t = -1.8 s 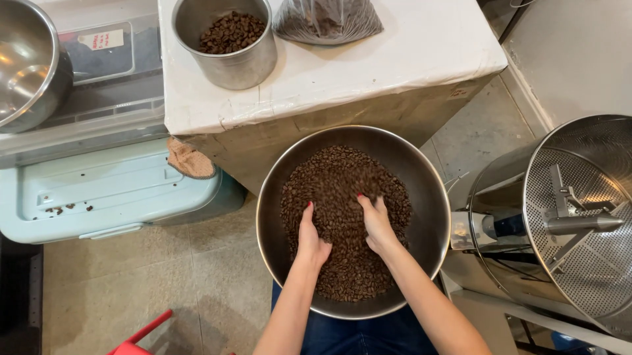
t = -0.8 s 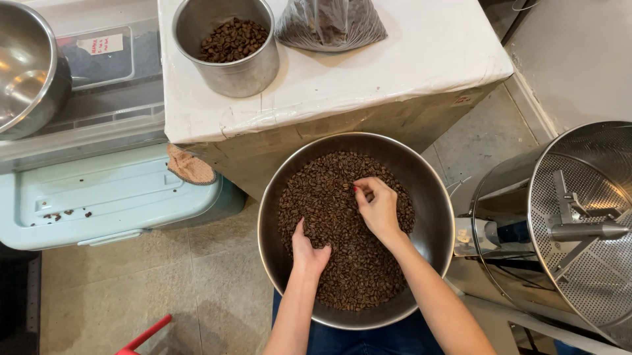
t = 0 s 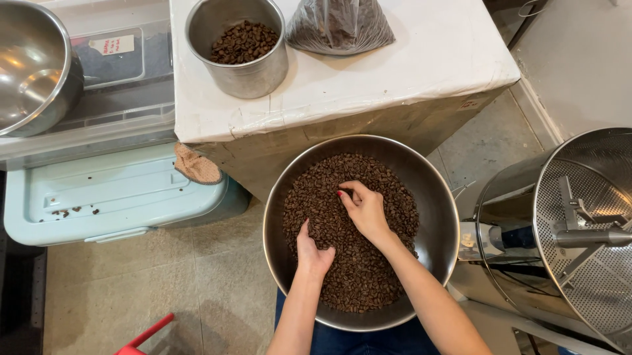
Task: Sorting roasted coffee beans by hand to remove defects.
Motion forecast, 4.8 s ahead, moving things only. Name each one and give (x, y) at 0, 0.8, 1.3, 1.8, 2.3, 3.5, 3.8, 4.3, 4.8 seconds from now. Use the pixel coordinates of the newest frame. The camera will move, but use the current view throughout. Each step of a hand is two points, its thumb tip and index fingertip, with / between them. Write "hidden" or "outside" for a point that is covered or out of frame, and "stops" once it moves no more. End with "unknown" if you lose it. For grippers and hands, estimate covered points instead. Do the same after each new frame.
right hand: (345, 193)/(341, 189) (348, 223)/(340, 218) (357, 216)/(347, 219) (338, 216)/(335, 215) (342, 214)/(333, 217) (339, 227)/(332, 219) (364, 223)/(361, 217) (347, 224)/(338, 222) (343, 232)/(335, 228)

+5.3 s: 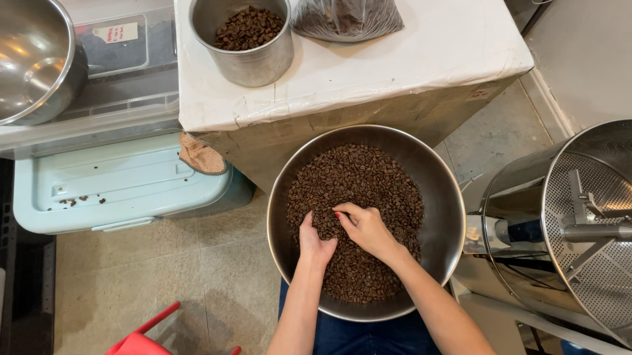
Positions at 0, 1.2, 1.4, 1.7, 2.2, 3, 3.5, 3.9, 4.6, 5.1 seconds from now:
right hand: (342, 216)/(334, 213) (344, 228)/(335, 225) (341, 226)/(332, 221) (337, 225)/(330, 220) (354, 223)/(351, 225) (369, 181)/(363, 175) (376, 177)/(367, 179) (355, 179)/(348, 175) (366, 178)/(356, 181) (338, 181)/(332, 181)

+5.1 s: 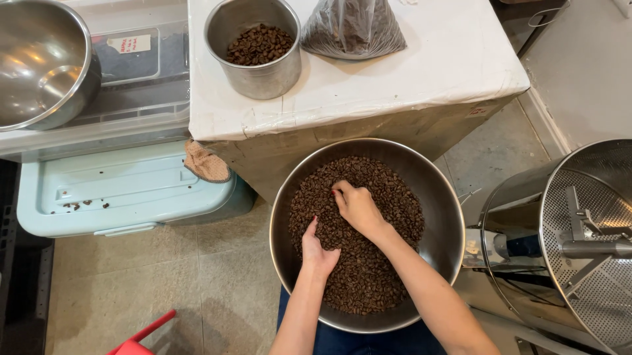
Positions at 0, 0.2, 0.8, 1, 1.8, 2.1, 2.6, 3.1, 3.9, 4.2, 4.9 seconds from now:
right hand: (339, 191)/(333, 190) (353, 188)/(344, 191) (374, 225)/(365, 222) (365, 222)/(355, 219) (355, 218)/(349, 216) (367, 216)/(363, 220) (352, 223)/(344, 219) (365, 215)/(359, 217) (343, 224)/(338, 222) (364, 217)/(359, 218) (356, 239)/(347, 242)

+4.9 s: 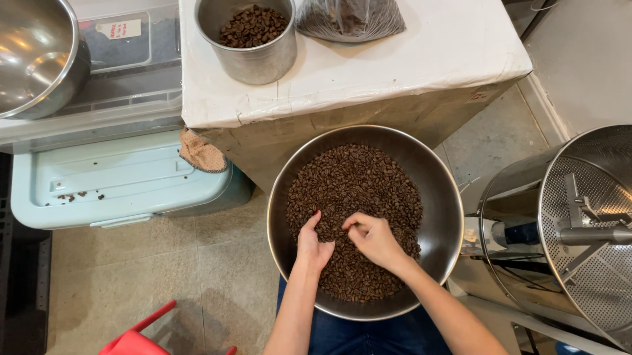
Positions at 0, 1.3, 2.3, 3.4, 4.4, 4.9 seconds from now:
left hand: (323, 208)/(329, 207) (321, 208)/(332, 205) (320, 210)/(332, 203) (313, 245)/(307, 233) (319, 245)/(323, 237) (323, 227)/(314, 243)
right hand: (354, 227)/(344, 231) (337, 233)/(332, 227) (360, 229)/(354, 238) (379, 234)/(372, 234) (365, 235)/(362, 235) (375, 244)/(366, 251)

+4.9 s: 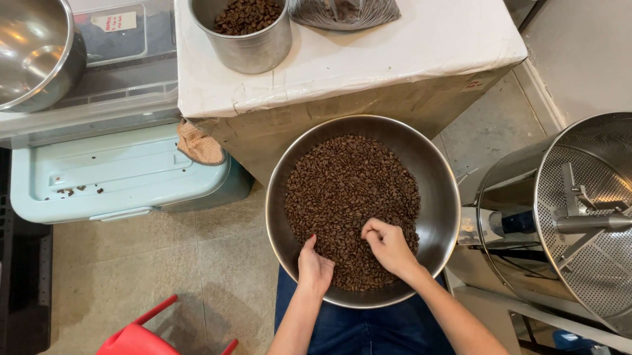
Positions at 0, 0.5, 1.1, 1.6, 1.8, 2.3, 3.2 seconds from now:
left hand: (320, 216)/(312, 232) (316, 235)/(322, 226) (323, 234)/(330, 228) (328, 222)/(320, 236) (328, 224)/(321, 238) (328, 231)/(326, 236) (324, 238)/(329, 229)
right hand: (373, 234)/(364, 240) (351, 240)/(349, 231) (379, 232)/(375, 241) (357, 252)/(349, 251) (356, 248)/(352, 248) (367, 249)/(359, 257) (385, 237)/(386, 246)

